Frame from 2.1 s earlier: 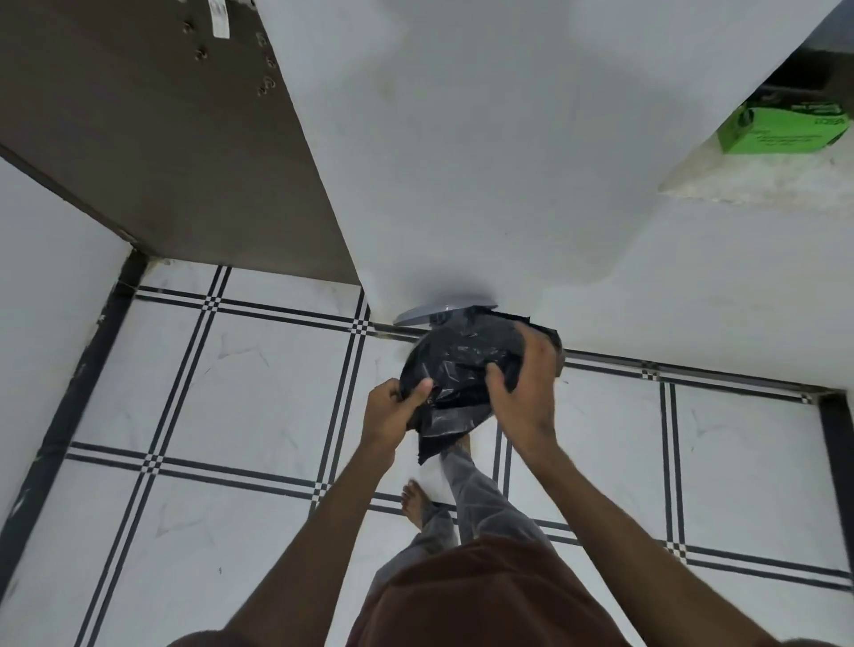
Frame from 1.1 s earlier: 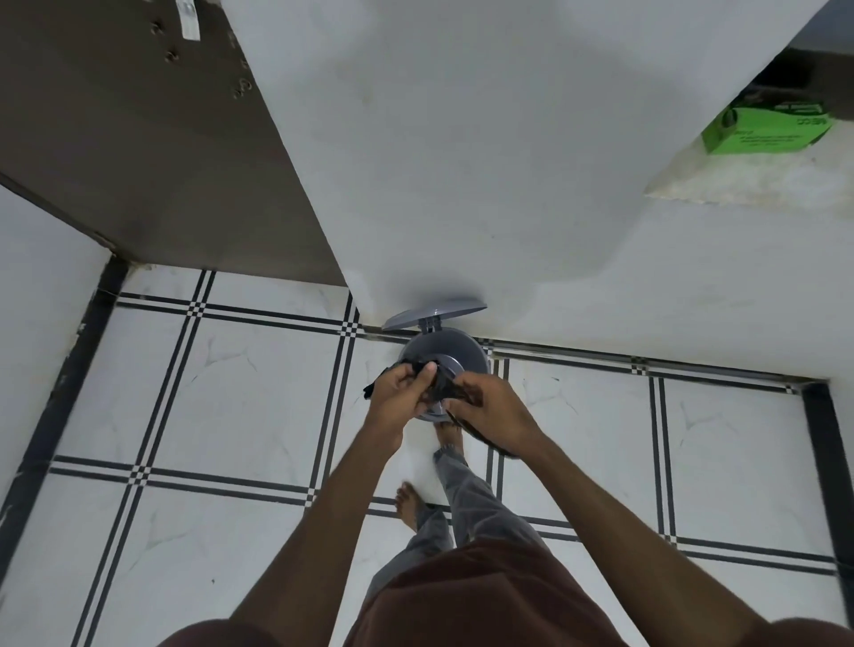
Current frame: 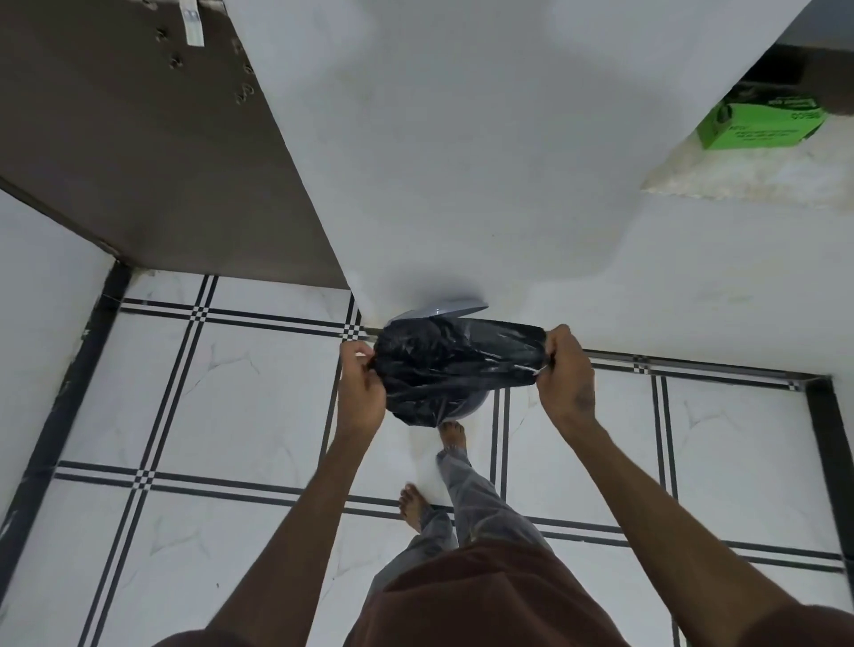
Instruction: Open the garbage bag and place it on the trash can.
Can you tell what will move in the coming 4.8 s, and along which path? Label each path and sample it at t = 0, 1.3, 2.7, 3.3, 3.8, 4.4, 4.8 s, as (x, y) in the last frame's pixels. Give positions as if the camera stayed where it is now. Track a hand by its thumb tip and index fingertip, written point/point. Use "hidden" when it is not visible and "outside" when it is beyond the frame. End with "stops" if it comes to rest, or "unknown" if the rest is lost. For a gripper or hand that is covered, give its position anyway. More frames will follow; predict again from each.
black garbage bag: (447, 363) (433, 367) (450, 399) (446, 372) (443, 369) (456, 384) (459, 376)
left hand: (366, 381)/(378, 358) (433, 365)/(444, 350) (392, 373)/(402, 369) (397, 358)/(394, 363) (393, 356)/(400, 352) (403, 358)/(406, 351) (406, 350)/(418, 342)
right hand: (551, 364)/(546, 352) (459, 380)/(451, 371) (502, 373)/(503, 359) (492, 357)/(475, 350) (475, 341)/(478, 333) (498, 359)/(497, 362) (503, 361)/(494, 350)

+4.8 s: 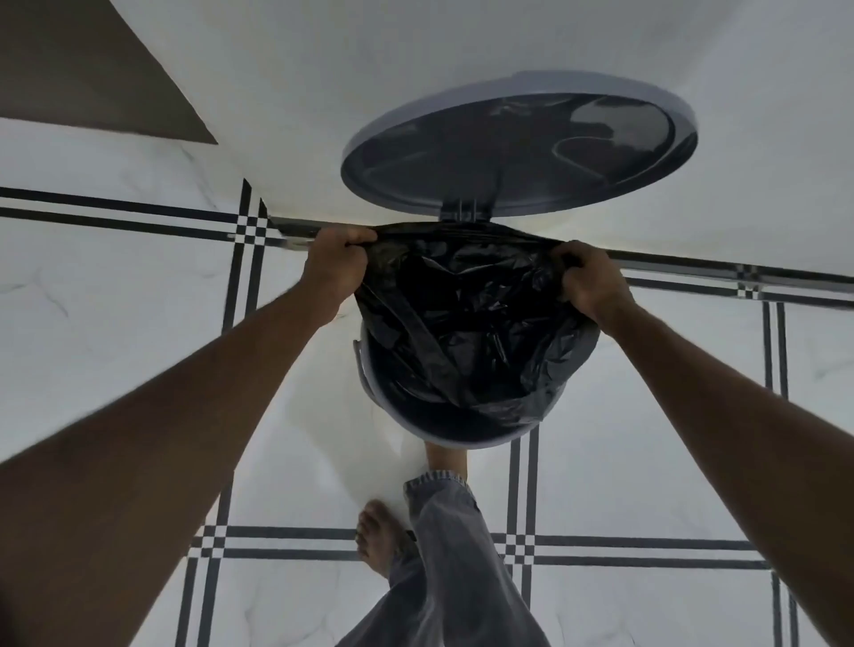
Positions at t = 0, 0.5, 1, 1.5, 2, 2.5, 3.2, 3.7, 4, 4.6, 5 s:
black garbage bag: (474, 317) (475, 332) (461, 340) (463, 344) (460, 343) (458, 336) (458, 335) (462, 332) (457, 331) (449, 317) (453, 331)
left hand: (346, 257)/(375, 239) (366, 308)/(380, 296) (364, 357)/(367, 331) (357, 394)/(355, 382) (368, 421)/(364, 426) (352, 400)/(361, 398) (332, 402)/(335, 385) (456, 344)/(437, 323) (436, 334)/(417, 335) (513, 325)/(489, 325) (468, 388)/(434, 402)
right hand: (573, 281)/(548, 257) (559, 305)/(551, 314) (567, 369)/(567, 350) (567, 394)/(563, 384) (546, 436)/(559, 420) (570, 388)/(549, 393) (551, 368)/(566, 361) (550, 382)/(548, 320) (548, 379)/(547, 315) (549, 381)/(546, 321) (538, 372)/(542, 320)

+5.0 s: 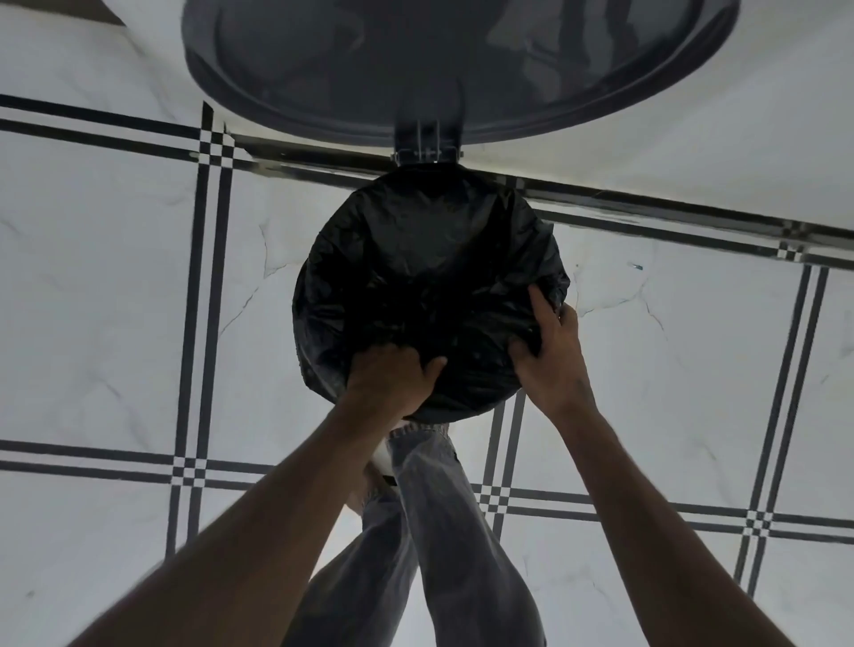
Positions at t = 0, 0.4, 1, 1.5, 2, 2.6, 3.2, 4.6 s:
black garbage bag: (430, 287) (445, 292) (436, 294) (441, 300) (438, 296) stops
left hand: (441, 354)/(405, 363) (379, 262)/(372, 213) (320, 197)/(323, 187) (341, 195)/(354, 225) (328, 350)/(312, 320) (295, 359)/(312, 355) (363, 389)/(369, 374) (280, 344)/(325, 338)
right hand: (522, 341)/(534, 281) (557, 307)/(572, 280) (586, 277)/(581, 268) (543, 194)/(524, 226) (563, 324)/(555, 313) (584, 342)/(557, 346) (544, 343)/(523, 345) (601, 319)/(554, 325)

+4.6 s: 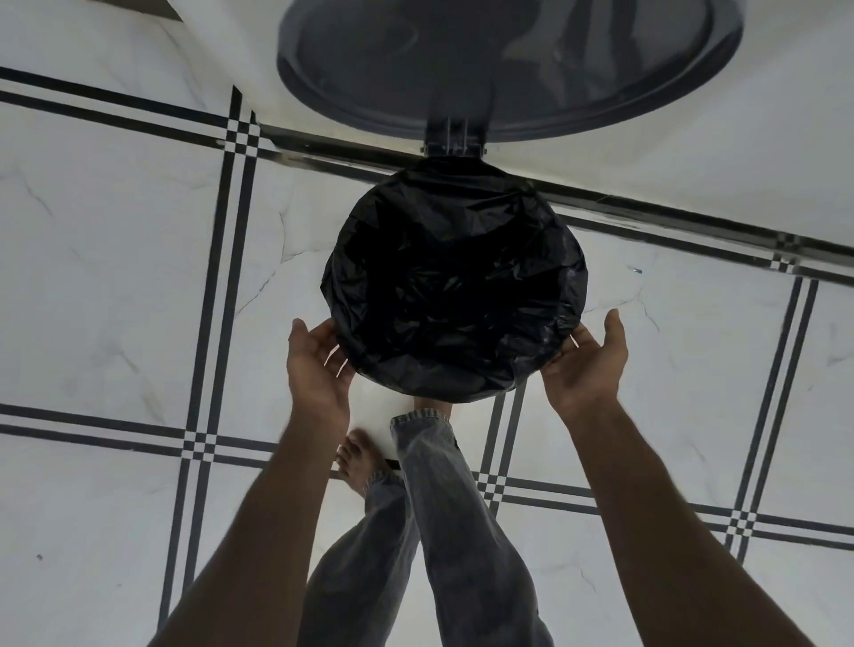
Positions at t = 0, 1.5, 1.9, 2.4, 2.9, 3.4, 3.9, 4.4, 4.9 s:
left hand: (304, 320)/(345, 317) (296, 223)/(340, 238) (293, 337)/(327, 339) (320, 341)/(365, 336) (321, 358)/(368, 347) (322, 375)/(370, 364) (359, 394)/(416, 378) (373, 392)/(411, 373) (358, 390)/(400, 388)
right hand: (602, 311)/(559, 316) (601, 206)/(564, 232) (583, 340)/(554, 351) (568, 347)/(518, 341) (561, 360)/(519, 354) (549, 379)/(501, 367) (545, 375)/(501, 357) (549, 376)/(508, 359) (550, 371)/(514, 366)

